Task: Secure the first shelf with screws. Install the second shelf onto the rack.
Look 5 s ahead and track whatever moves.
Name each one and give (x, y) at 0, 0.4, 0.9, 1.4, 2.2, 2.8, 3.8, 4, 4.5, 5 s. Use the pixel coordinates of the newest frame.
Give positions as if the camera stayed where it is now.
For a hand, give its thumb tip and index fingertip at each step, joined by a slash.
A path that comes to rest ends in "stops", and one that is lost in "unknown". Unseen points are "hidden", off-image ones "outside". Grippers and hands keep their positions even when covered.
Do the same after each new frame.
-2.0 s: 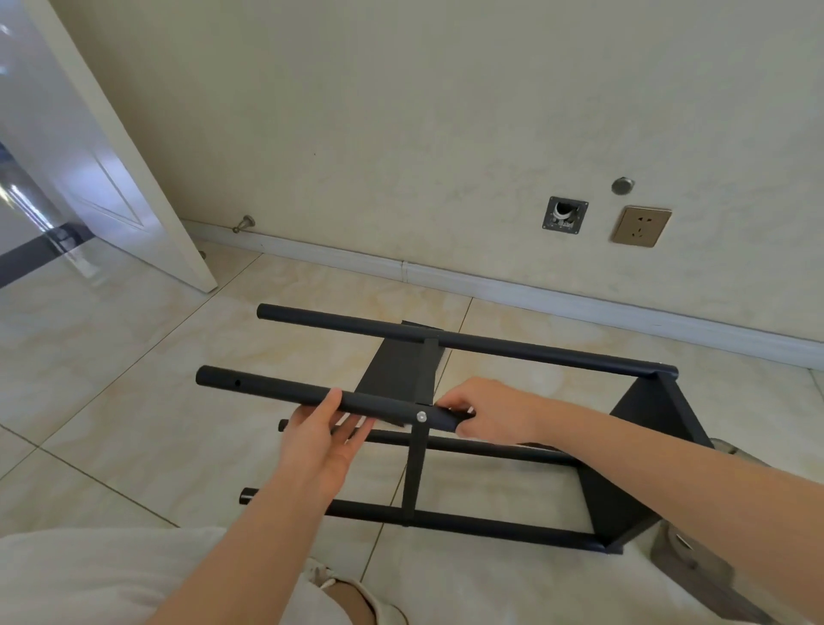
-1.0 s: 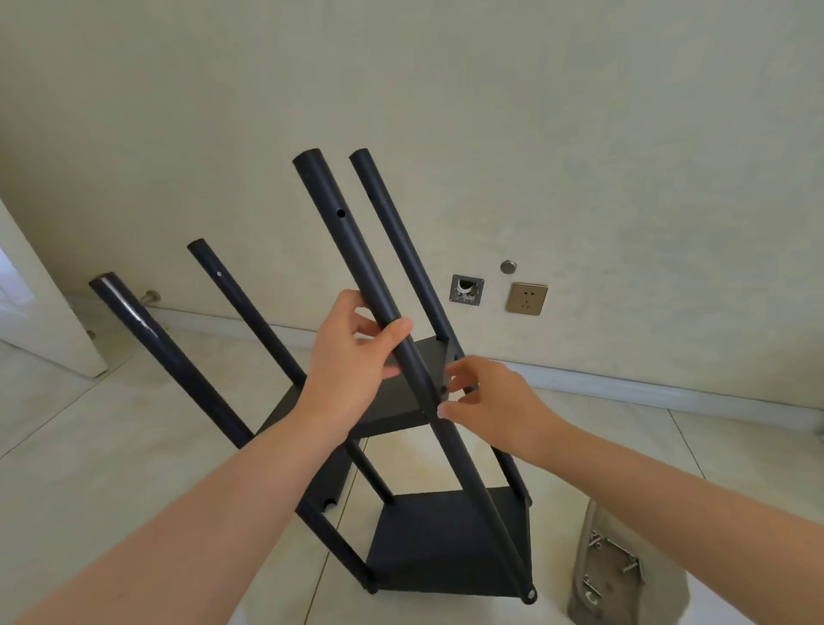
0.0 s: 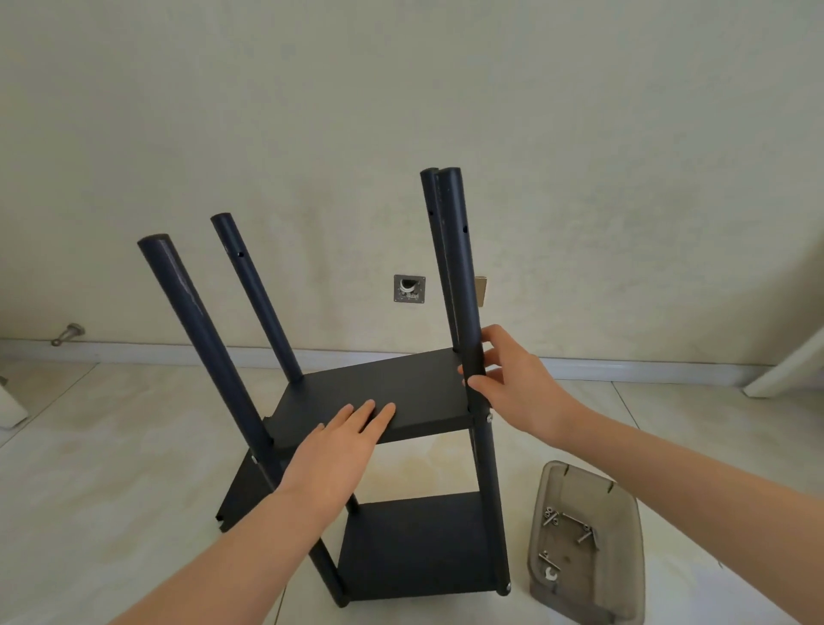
black four-post rack: (373, 402) (415, 399) (436, 409) (442, 412) (457, 425) stops
black shelf panel with notched corners: (245, 490) (245, 490) (245, 490) (245, 490) (245, 490) (245, 490) (262, 466) (255, 477) (235, 488) (178, 444)
left hand: (339, 459)/(390, 389) (392, 456)/(434, 395) (412, 464)/(456, 411) (417, 472)/(461, 418) (351, 505)/(376, 472) (244, 560)/(259, 536) (245, 523)/(215, 501) (235, 519)/(210, 515) (219, 525)/(219, 530) (159, 520)/(164, 520)
right hand: (471, 373)/(468, 344) (527, 388)/(525, 361) (559, 414)/(558, 387) (565, 424)/(570, 392) (513, 488)/(517, 511) (342, 546)/(355, 549) (271, 535)/(293, 522) (274, 534)/(288, 534) (267, 507)/(280, 507) (233, 473)/(252, 442)

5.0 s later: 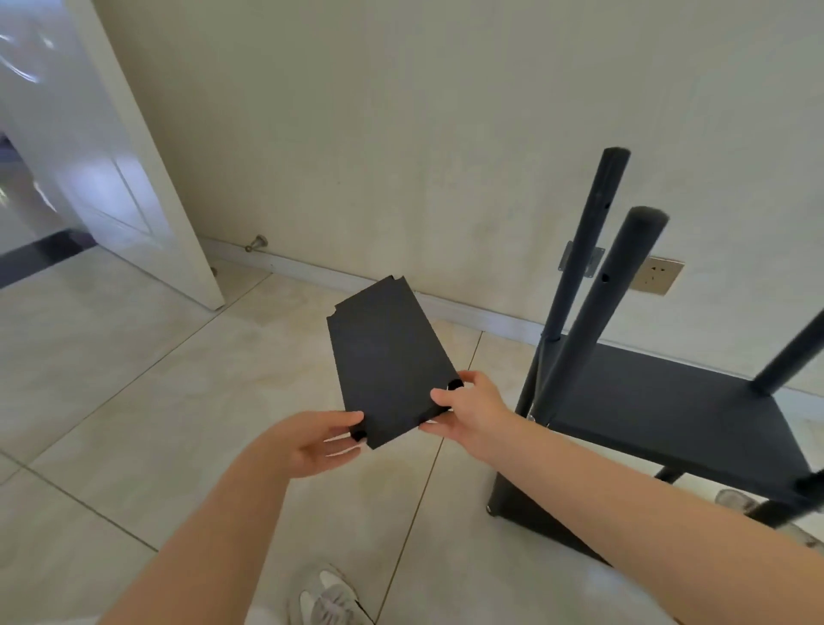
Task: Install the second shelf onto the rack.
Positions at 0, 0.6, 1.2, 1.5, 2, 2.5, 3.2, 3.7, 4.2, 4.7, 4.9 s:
black shelf panel with notched corners: (391, 361) (489, 357) (650, 295) (759, 216) outside (803, 167) (775, 205) (768, 220) (766, 238) (757, 250) (758, 245)
left hand: (364, 420)/(361, 421) (363, 328)/(363, 285) (474, 285)/(502, 244) (564, 166)/(574, 122) (703, 29)/(706, 16) (647, 105)/(669, 110) (644, 142)/(641, 159) (642, 162)/(638, 177) (634, 187)/(634, 199) (630, 202)/(626, 211) (625, 198)/(626, 204)
right hand: (429, 400)/(445, 376) (640, 396)/(634, 342) outside outside outside outside outside outside outside outside outside

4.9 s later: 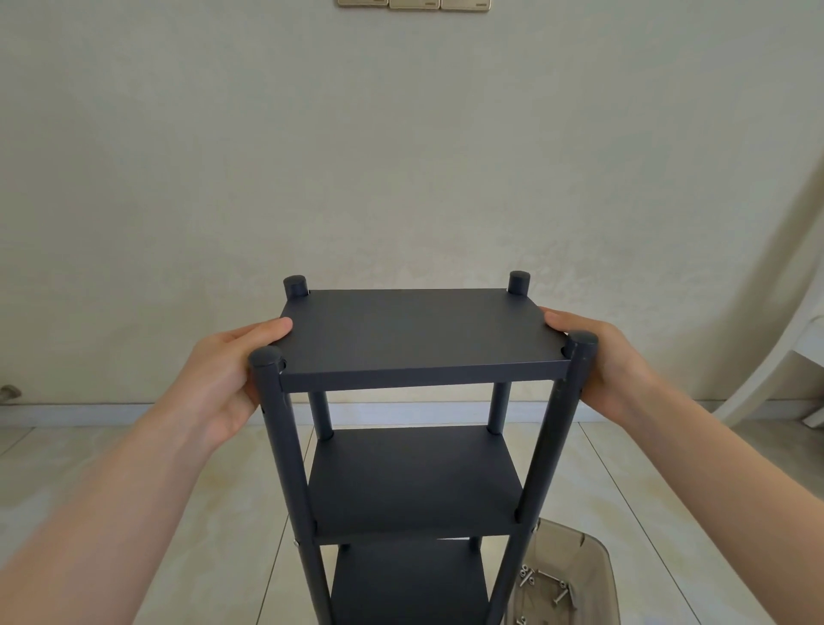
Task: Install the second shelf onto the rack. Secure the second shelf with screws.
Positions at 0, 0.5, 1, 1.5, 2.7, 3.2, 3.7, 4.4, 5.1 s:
black four-post rack: (415, 482) (415, 482) (415, 482) (414, 482) (388, 464) (393, 471) stops
black shelf panel with notched corners: (417, 335) (416, 359) (416, 353) (416, 352) (365, 314) (372, 331) (369, 334) (370, 339) (376, 346)
translucent gray plastic bin: (564, 577) (564, 577) (564, 577) (564, 577) (564, 577) (564, 577) (564, 577) (564, 577) outside
left hand: (290, 324)/(297, 327) (299, 350)/(305, 349) (296, 342)/(303, 345) (296, 342)/(305, 344) (377, 332)/(380, 332) (383, 349)/(383, 339) (381, 359)/(382, 346) (379, 360)/(385, 351) (381, 364)/(384, 353)
right hand: (542, 319)/(522, 316) (537, 341)/(520, 335) (538, 342)/(532, 342) (527, 335)/(526, 345) (453, 334)/(449, 339) (460, 345)/(449, 349) (470, 361)/(464, 365) (511, 532)/(511, 537) outside

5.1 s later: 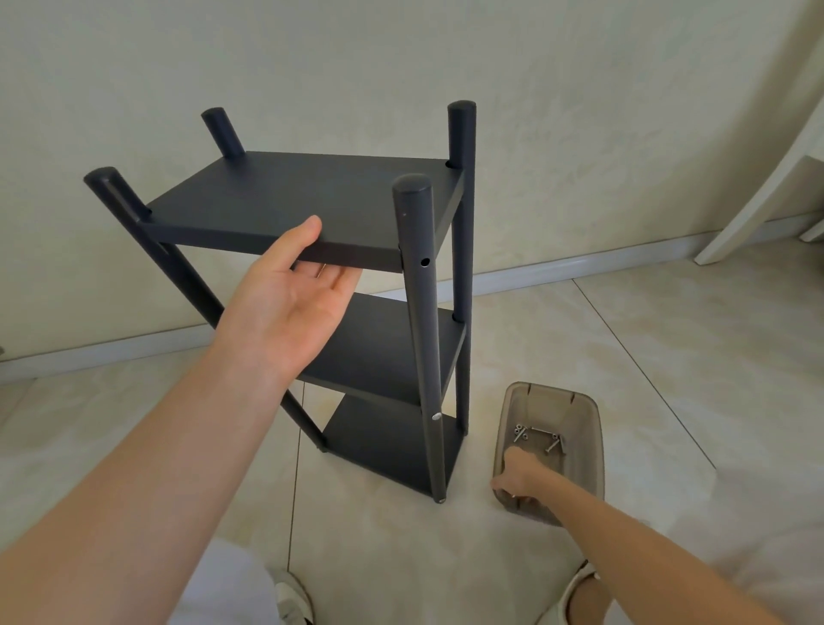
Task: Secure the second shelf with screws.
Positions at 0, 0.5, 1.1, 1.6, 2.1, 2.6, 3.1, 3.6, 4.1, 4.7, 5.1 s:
black four-post rack: (380, 348) (369, 350) (378, 340) (384, 334) (377, 344) (368, 358) (371, 356) (372, 356) (369, 356) (367, 358) (364, 361)
black shelf panel with notched corners: (315, 204) (313, 203) (324, 207) (328, 207) (316, 208) (307, 200) (299, 201) stops
translucent gray plastic bin: (550, 451) (507, 492) stops
silver screw: hidden hidden hidden hidden hidden (457, 406) (430, 285) (440, 262) (430, 270) (426, 266) (426, 263)
right hand: (492, 480)/(503, 475) (472, 489)/(481, 510) (512, 491)/(505, 483) (510, 504)/(502, 497) (494, 461)/(488, 460) (456, 398)/(460, 403) (449, 307)/(452, 304) (454, 280)/(464, 278) (433, 295)/(443, 291) (427, 286)/(434, 279) (427, 283)/(431, 275)

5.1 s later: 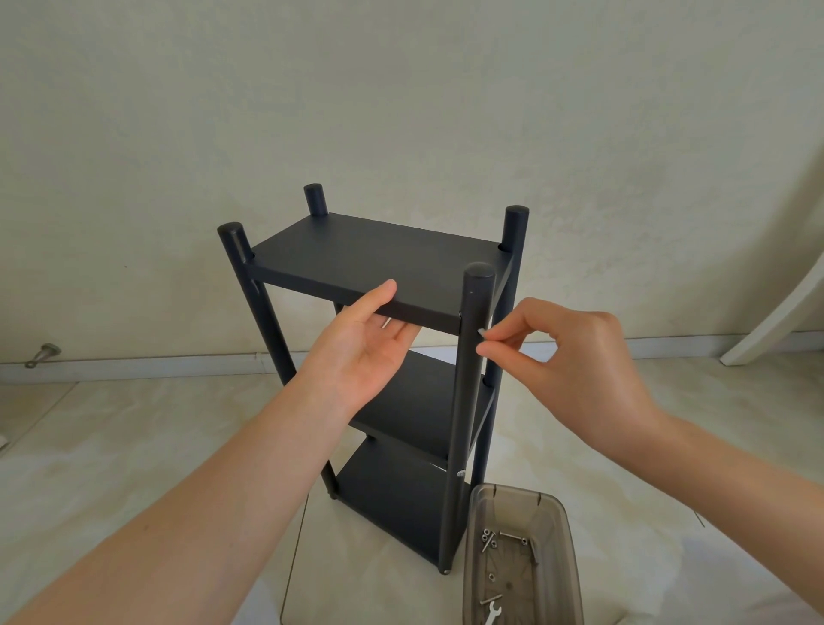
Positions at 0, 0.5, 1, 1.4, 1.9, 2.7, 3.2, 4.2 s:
right hand: (482, 348)/(486, 342) (478, 343)/(483, 337) (480, 348)/(485, 341) (479, 342)/(483, 335) (465, 332)/(490, 333) (479, 324)/(495, 311) (480, 324)/(497, 287) (508, 348)/(509, 298)

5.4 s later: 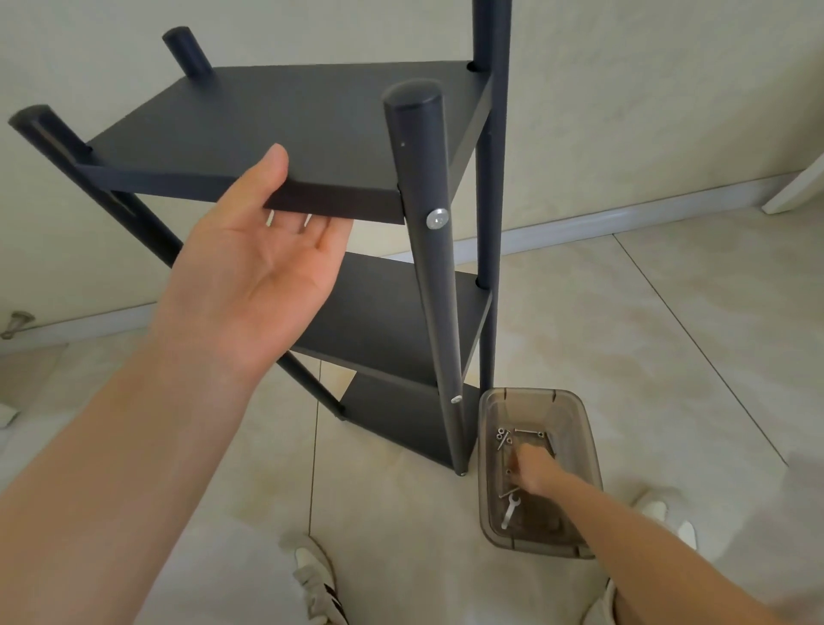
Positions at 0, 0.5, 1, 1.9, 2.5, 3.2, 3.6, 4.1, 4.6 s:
black four-post rack: (389, 320) (395, 313) (391, 313) (370, 324) (359, 336) (270, 333) (183, 350) (102, 408) (217, 428)
black shelf panel with notched corners: (299, 131) (309, 134) (306, 132) (277, 116) (266, 120) (40, 157) outside outside (48, 451)
silver screw: (436, 219) (436, 219) (436, 219) (436, 219) (436, 219) (241, 118) (17, 104) outside (28, 432)
left hand: (295, 163)/(302, 145) (276, 164)/(305, 183) (293, 163)/(300, 146) (296, 152)/(312, 133) (273, 153)/(296, 138) (59, 152)/(125, 142) outside outside (29, 503)/(89, 461)
right hand: (514, 472)/(512, 465) (510, 471)/(507, 471) (542, 429)/(533, 418) (541, 279)/(526, 280) (454, 258)/(429, 271) (343, 174)/(331, 195) (200, 148)/(194, 171) (31, 193)/(34, 224) (145, 361)/(131, 359)

